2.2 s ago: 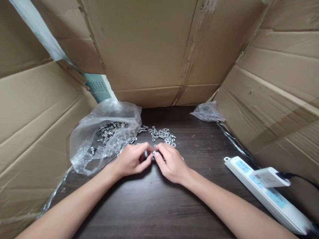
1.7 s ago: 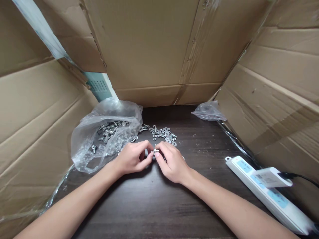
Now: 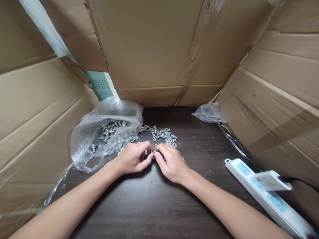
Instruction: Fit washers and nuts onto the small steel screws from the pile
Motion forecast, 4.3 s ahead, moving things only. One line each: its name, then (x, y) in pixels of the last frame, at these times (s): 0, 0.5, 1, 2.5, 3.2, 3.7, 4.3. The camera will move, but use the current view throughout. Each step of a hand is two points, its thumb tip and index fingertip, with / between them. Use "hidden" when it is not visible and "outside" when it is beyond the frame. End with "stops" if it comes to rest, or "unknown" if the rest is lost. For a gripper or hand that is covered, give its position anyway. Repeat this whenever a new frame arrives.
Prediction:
right hand: (156, 152)/(156, 157) (156, 154)/(156, 157) (156, 152)/(157, 159) (157, 154)/(158, 158) (157, 156)/(157, 156) (160, 155)/(158, 151) (159, 156)/(159, 146)

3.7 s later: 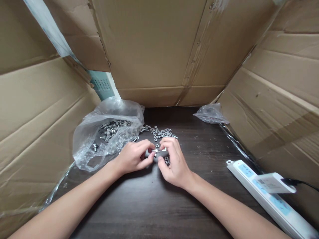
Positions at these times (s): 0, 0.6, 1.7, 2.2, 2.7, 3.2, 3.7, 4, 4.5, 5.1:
right hand: (161, 155)/(160, 152) (160, 157)/(160, 147) (160, 151)/(161, 157) (161, 148)/(162, 158) (160, 149)/(161, 158) (160, 149)/(161, 158) (160, 149)/(161, 158) (159, 152)/(158, 154) stops

